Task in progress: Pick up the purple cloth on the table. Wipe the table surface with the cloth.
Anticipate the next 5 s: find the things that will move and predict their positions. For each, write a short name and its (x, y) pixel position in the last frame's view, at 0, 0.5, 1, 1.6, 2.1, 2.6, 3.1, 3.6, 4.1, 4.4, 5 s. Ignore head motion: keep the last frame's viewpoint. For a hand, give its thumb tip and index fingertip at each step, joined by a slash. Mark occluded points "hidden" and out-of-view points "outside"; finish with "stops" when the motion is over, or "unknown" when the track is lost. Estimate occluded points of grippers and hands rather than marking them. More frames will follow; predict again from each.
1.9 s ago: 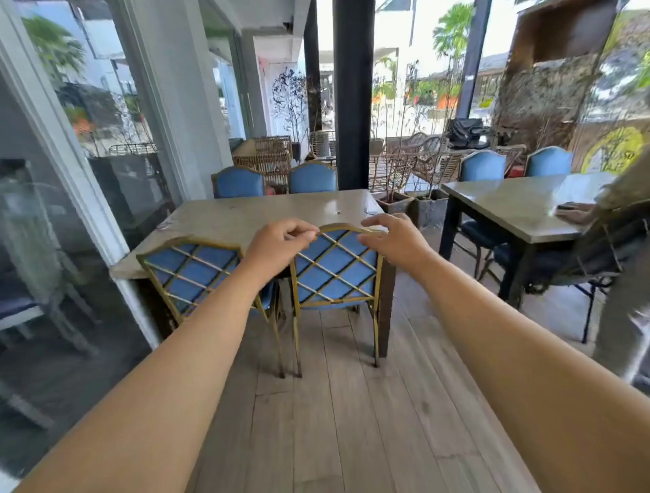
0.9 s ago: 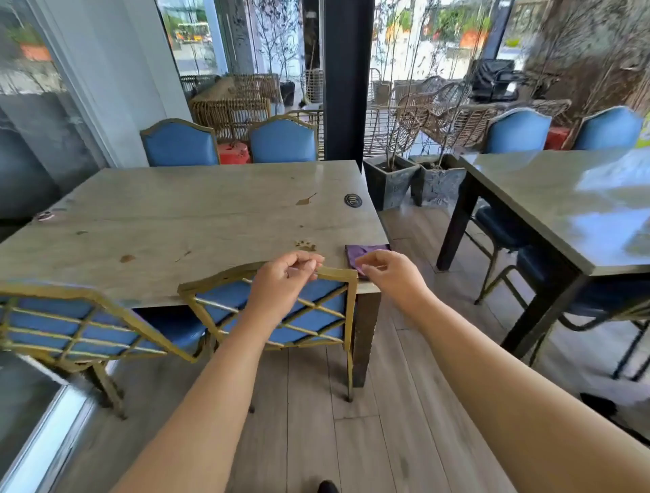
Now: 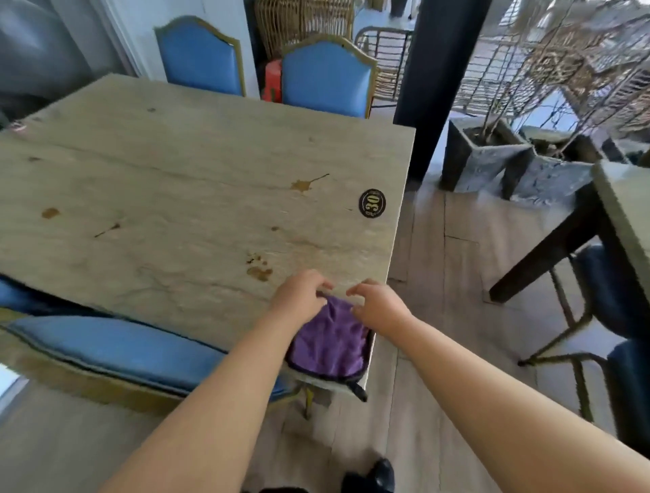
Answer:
purple cloth: (329, 341) (334, 342) (374, 226) (384, 126) (373, 114) (363, 124) (327, 116) (301, 125) (313, 129) (341, 151) (336, 146)
left hand: (324, 299)/(331, 285) (327, 317)/(322, 301) (351, 227)/(345, 219) (359, 121)/(350, 129) (352, 117)/(346, 119) (330, 143)/(314, 137) (321, 149)/(294, 150) (305, 158)/(279, 160) (303, 160)/(281, 158) (321, 177)/(293, 185) (321, 194)/(296, 197)
right hand: (353, 306)/(349, 292) (350, 322)/(355, 309) (382, 217)/(384, 211) (391, 110)/(391, 108) (367, 97)/(364, 98) (347, 131)/(340, 121) (308, 123)/(299, 116) (287, 135)/(274, 128) (300, 141)/(287, 132) (348, 168)/(331, 168) (337, 164)/(318, 160)

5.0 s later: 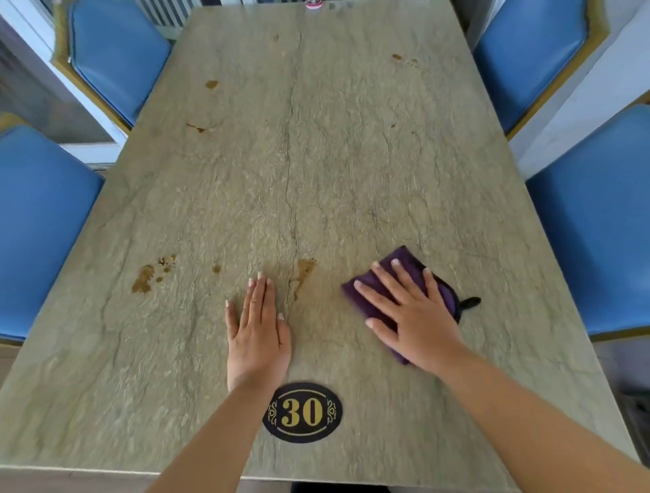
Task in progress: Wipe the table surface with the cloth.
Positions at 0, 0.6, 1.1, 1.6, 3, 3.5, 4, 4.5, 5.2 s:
purple cloth: (402, 302) (467, 332) (543, 416) (520, 421) (453, 196) (494, 308) (461, 264) (494, 317) (495, 317)
left hand: (277, 314)/(264, 278) (319, 336)/(320, 302) (404, 360)/(406, 321) (431, 346)/(423, 306) (407, 278)/(401, 266) (467, 288)/(455, 271) (518, 285)/(485, 246) (527, 331)/(506, 290) (530, 305)/(498, 277)
right hand: (372, 317)/(363, 281) (428, 320)/(437, 286) (497, 401)/(505, 358) (474, 415)/(477, 369) (419, 196)/(419, 172) (526, 285)/(509, 260) (551, 286)/(529, 256) (573, 299)/(538, 274) (581, 286)/(543, 269)

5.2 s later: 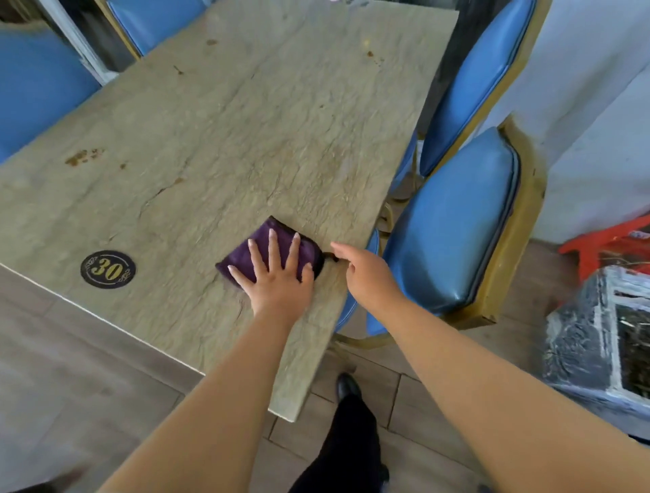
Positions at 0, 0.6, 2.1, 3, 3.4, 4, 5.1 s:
purple cloth: (271, 259) (280, 209) (351, 174) (284, 128) (342, 119) (326, 99) (393, 84)
left hand: (307, 263)/(295, 234) (318, 211)/(304, 188) (372, 183)/(353, 160) (307, 116)/(281, 113) (330, 115)/(306, 108) (324, 130)/(296, 138) (365, 92)/(343, 96)
right hand: (354, 263)/(333, 240) (356, 194)/(340, 179) (359, 138)/(342, 121) (351, 106)/(338, 102) (346, 102)/(330, 99) (312, 114)/(294, 103) (398, 103)/(374, 99)

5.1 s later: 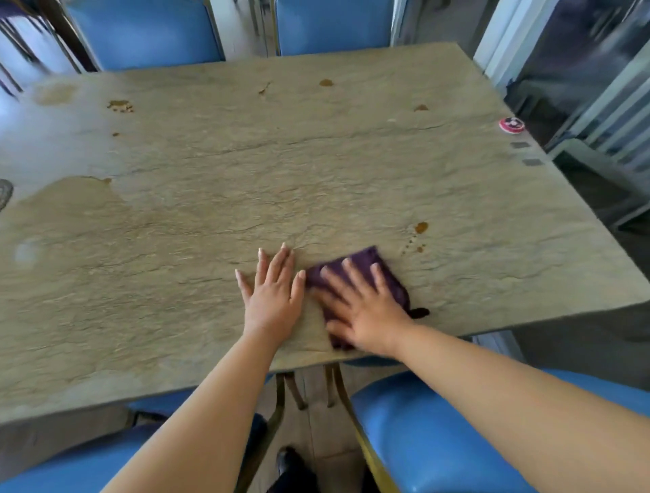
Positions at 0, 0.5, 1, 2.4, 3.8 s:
purple cloth: (357, 295) (408, 206) (351, 182) (468, 199) (607, 268)
left hand: (300, 271)/(293, 249) (331, 255)/(301, 230) (329, 255)/(296, 230) (424, 201)/(411, 182) (502, 233)/(487, 205)
right hand: (325, 322)/(313, 286) (369, 207)/(389, 178) (318, 188)/(319, 166) (447, 209)/(433, 191) (560, 252)/(582, 230)

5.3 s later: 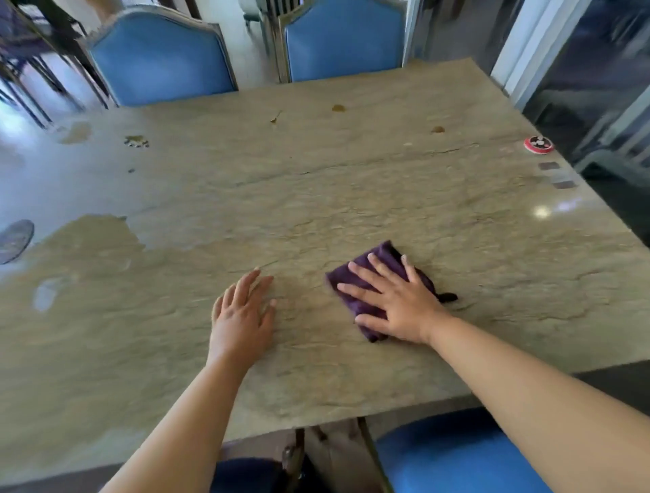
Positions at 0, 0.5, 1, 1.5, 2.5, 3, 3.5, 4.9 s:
purple cloth: (381, 290) (280, 271) (295, 382) (238, 299) (109, 321) (32, 326) (45, 247) (155, 206)
left hand: (274, 302)/(271, 277) (210, 317)/(201, 284) (214, 317)/(203, 282) (114, 302)/(123, 272) (110, 357)/(134, 309) (37, 357)/(58, 311) (41, 268)/(69, 235) (150, 221)/(176, 199)
right hand: (359, 315)/(345, 279) (242, 286)/(244, 254) (247, 382)/(267, 338) (196, 288)/(222, 261) (182, 333)/(210, 309) (74, 361)/(104, 329) (71, 281)/(103, 262) (152, 253)/(178, 242)

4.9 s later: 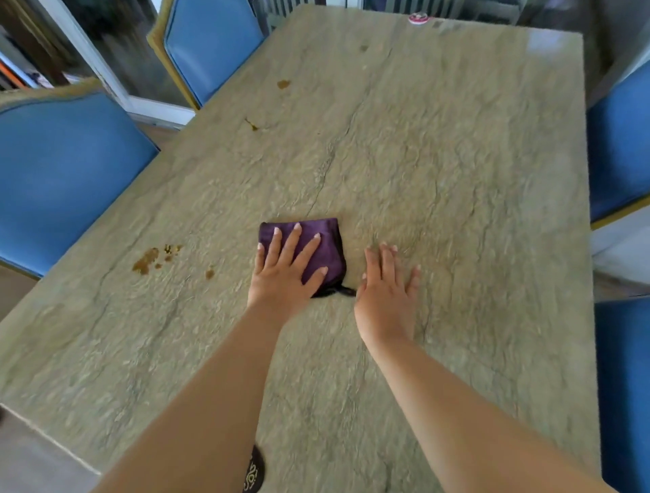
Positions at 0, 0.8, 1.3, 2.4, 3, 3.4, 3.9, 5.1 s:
purple cloth: (303, 257) (313, 211) (219, 270) (116, 386) (86, 369) (91, 374) (28, 353) (179, 242)
left hand: (322, 268)/(314, 231) (328, 227)/(333, 199) (230, 289)/(236, 252) (101, 423)/(133, 378) (51, 330)/(70, 288) (45, 320)/(75, 288) (9, 257)/(80, 258) (83, 249)/(106, 230)
right hand: (370, 277)/(376, 244) (366, 250)/(376, 222) (280, 322)/(293, 288) (207, 377)/(227, 334) (66, 359)/(101, 325) (64, 362)/(105, 335) (3, 364)/(21, 329) (158, 238)/(177, 216)

